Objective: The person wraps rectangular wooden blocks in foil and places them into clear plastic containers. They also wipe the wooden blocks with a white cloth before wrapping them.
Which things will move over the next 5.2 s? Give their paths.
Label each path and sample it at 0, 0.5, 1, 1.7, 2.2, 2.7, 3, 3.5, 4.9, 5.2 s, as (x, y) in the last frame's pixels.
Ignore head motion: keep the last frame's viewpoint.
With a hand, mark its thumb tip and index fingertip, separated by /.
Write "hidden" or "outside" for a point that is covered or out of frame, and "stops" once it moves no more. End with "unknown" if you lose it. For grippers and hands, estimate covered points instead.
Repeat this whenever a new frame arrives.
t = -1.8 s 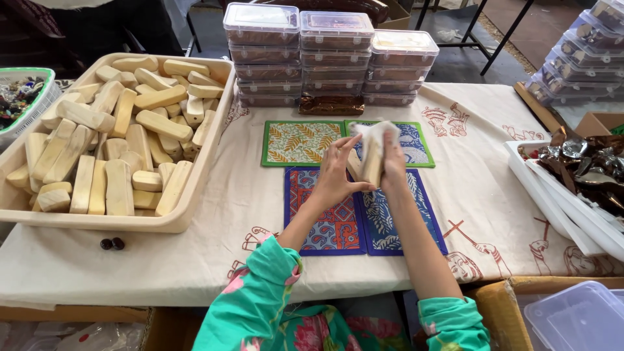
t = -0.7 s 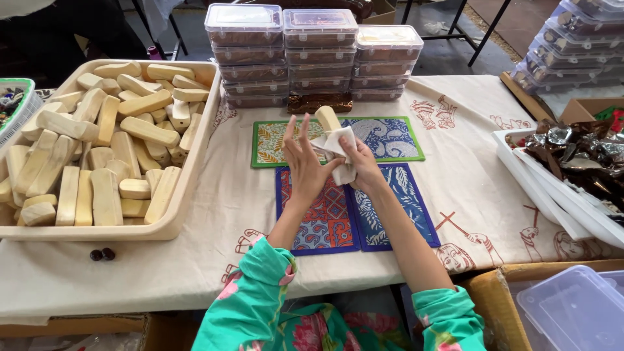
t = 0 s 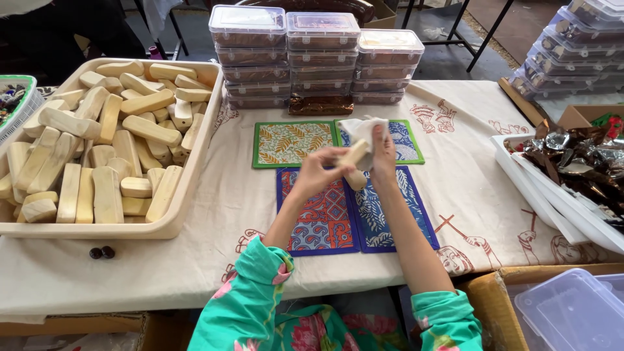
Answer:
pale wooden block: (353, 156) (344, 121) (361, 154) (320, 129) (333, 138) (355, 142) (322, 131) (360, 158) (323, 151) (327, 173)
white wiping cloth: (364, 135) (340, 151) (370, 137) (339, 151) (357, 148) (353, 149) (341, 167) (377, 145) (339, 163) (343, 157)
left hand: (353, 167)/(348, 152) (344, 156)/(317, 118) (357, 165)/(356, 143) (345, 163)/(303, 114) (327, 141)/(317, 133) (356, 173)/(342, 135) (337, 161)/(306, 114) (350, 168)/(348, 152) (319, 140)/(308, 119) (330, 162)/(321, 142)
right hand: (379, 128)/(367, 123) (352, 137)/(340, 136) (380, 131)/(373, 131) (343, 141)/(335, 140) (385, 128)/(359, 125) (366, 133)/(355, 131) (342, 142)/(335, 133) (393, 129)/(382, 128) (340, 168)/(343, 144) (342, 157)/(344, 138)

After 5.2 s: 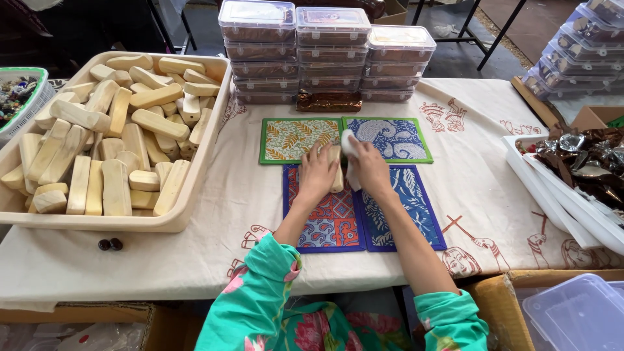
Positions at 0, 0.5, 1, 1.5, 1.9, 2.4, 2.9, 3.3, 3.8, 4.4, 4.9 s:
pale wooden block: hidden (351, 150) (358, 155) (347, 130) (371, 147) (333, 137) (378, 161) (337, 134) (362, 147) (348, 135) (364, 151)
white wiping cloth: (350, 154) (362, 159) (365, 135) (368, 138) (372, 128) (355, 159) (385, 132) (354, 161) (377, 135) (359, 152) (386, 131)
left hand: (337, 160)/(328, 139) (356, 163)/(350, 135) (348, 148)/(342, 140) (329, 137)/(326, 128) (369, 173)/(355, 140) (352, 158)/(314, 113) (374, 185)/(359, 133) (354, 168)/(317, 114) (351, 152)/(344, 129) (360, 169)/(328, 116) (353, 157)/(345, 130)
right hand: (350, 155)/(352, 136) (363, 136)/(356, 149) (372, 133)/(369, 131) (388, 126)/(371, 124) (387, 128)/(375, 124) (355, 139)/(346, 137) (399, 131)/(388, 130) (352, 140)/(346, 131) (391, 130)/(384, 130) (358, 138)/(351, 130) (395, 130)/(388, 129)

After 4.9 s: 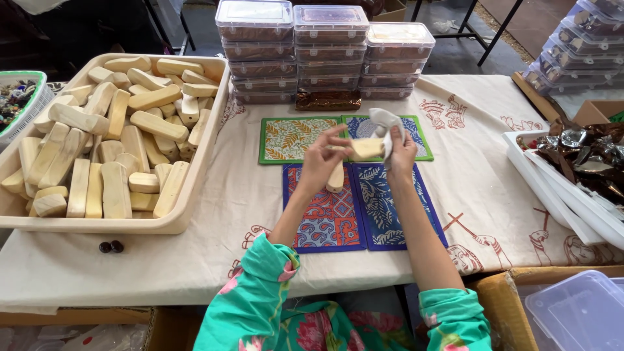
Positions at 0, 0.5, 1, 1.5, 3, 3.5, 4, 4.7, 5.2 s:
pale wooden block: (335, 175) (335, 175) (335, 175) (335, 175) (335, 175) (335, 175) (338, 169) (328, 145) (321, 147)
pale wooden block: (364, 148) (348, 134) (346, 137) (369, 158) (333, 148) (352, 154) (354, 149) (385, 136) (332, 143)
white wiping cloth: (386, 128) (360, 148) (365, 133) (380, 135) (335, 148) (218, 136) (227, 153) stops
left hand: (353, 155)/(345, 127) (357, 165)/(330, 116) (345, 146)/(327, 118) (369, 179)/(357, 133) (347, 148)/(329, 128) (244, 141)/(225, 126) (351, 178)/(333, 147) (325, 143)/(323, 132) (326, 146)/(318, 138)
right hand: (395, 127)/(388, 126) (362, 134)/(355, 128) (373, 129)/(366, 129) (389, 132)/(384, 128) (350, 143)/(339, 126) (351, 140)/(361, 124) (354, 155)/(361, 137) (386, 129)/(394, 120) (352, 142)/(345, 136)

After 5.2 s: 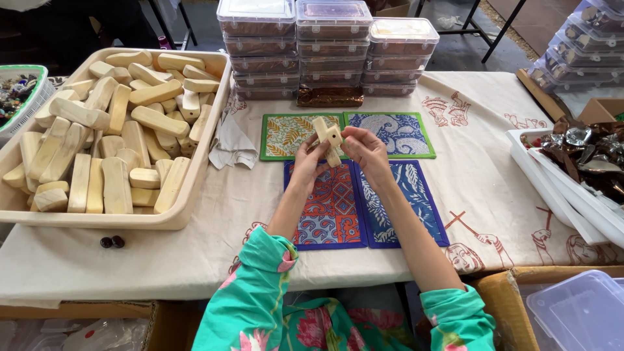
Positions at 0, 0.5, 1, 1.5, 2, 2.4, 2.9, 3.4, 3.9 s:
pale wooden block: (325, 139) (339, 157) (336, 149) (347, 163) (348, 162) (344, 156) stops
pale wooden block: (334, 138) (350, 161) (350, 149) (351, 174) (352, 173) (346, 165) stops
left hand: (328, 141)/(320, 134) (341, 151)/(331, 143) (351, 161)/(333, 133) (346, 179)/(345, 149) (338, 178)/(335, 143) (334, 169)/(325, 146) stops
right hand: (354, 136)/(347, 132) (356, 138)/(348, 140) (353, 143)/(358, 123) (354, 169)/(355, 151) (361, 171)/(359, 152) (356, 168)/(353, 146) (359, 168)/(354, 144) stops

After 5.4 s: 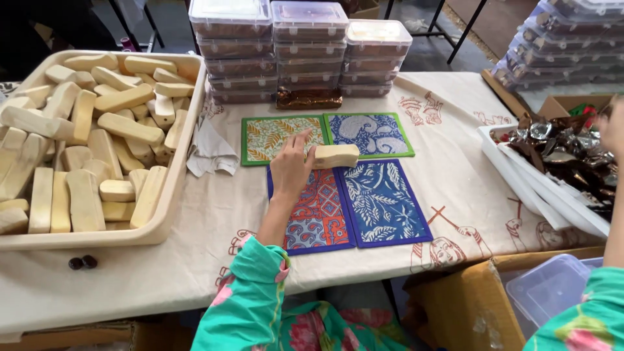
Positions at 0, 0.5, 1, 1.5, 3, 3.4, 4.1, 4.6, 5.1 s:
copper and silver foil sheet: hidden hidden hidden hidden hidden (582, 157) (475, 27) (330, 120) (334, 149)
left hand: (315, 147)/(308, 129) (312, 146)/(306, 127) (310, 146)/(303, 126) (312, 145)/(305, 126) (310, 147)/(305, 128) (311, 148)/(305, 128) (317, 138)/(305, 124) (328, 152)/(311, 122) (320, 137)/(322, 129)
right hand: (596, 114)/(611, 98) (563, 139)/(584, 102) (566, 133)/(569, 134) (540, 147)/(539, 136) (548, 148)/(552, 140) (564, 141)/(564, 132) outside (341, 98)/(336, 86) (336, 141)/(362, 97)

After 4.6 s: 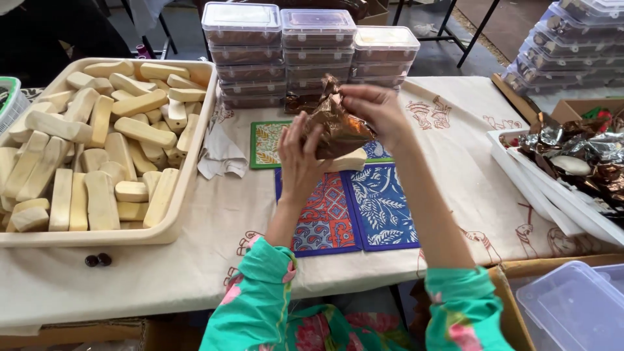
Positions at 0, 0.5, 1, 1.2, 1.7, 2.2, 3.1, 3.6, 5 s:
pale wooden block: (344, 167) hidden hidden hidden hidden (335, 167) (331, 163) (339, 172) hidden
copper and silver foil sheet: (336, 125) (339, 152) (319, 136) (328, 134) (349, 118) (291, 101) (308, 148) (325, 144) (325, 134)
left hand: (333, 156)/(318, 126) (327, 141)/(329, 133) (299, 130)/(289, 133) (301, 133)/(303, 118) (359, 191)/(364, 145) (303, 149)/(309, 119) (352, 185)/(341, 158) (331, 172)/(329, 140) (342, 189)/(339, 187)
right hand: (347, 103)/(343, 92) (342, 145)/(367, 103) (342, 136)/(347, 131) (346, 139)/(353, 111) (371, 130)/(388, 105) (341, 152)/(345, 129) (343, 166)/(337, 142) (346, 170)/(343, 152) (349, 182)/(344, 155)

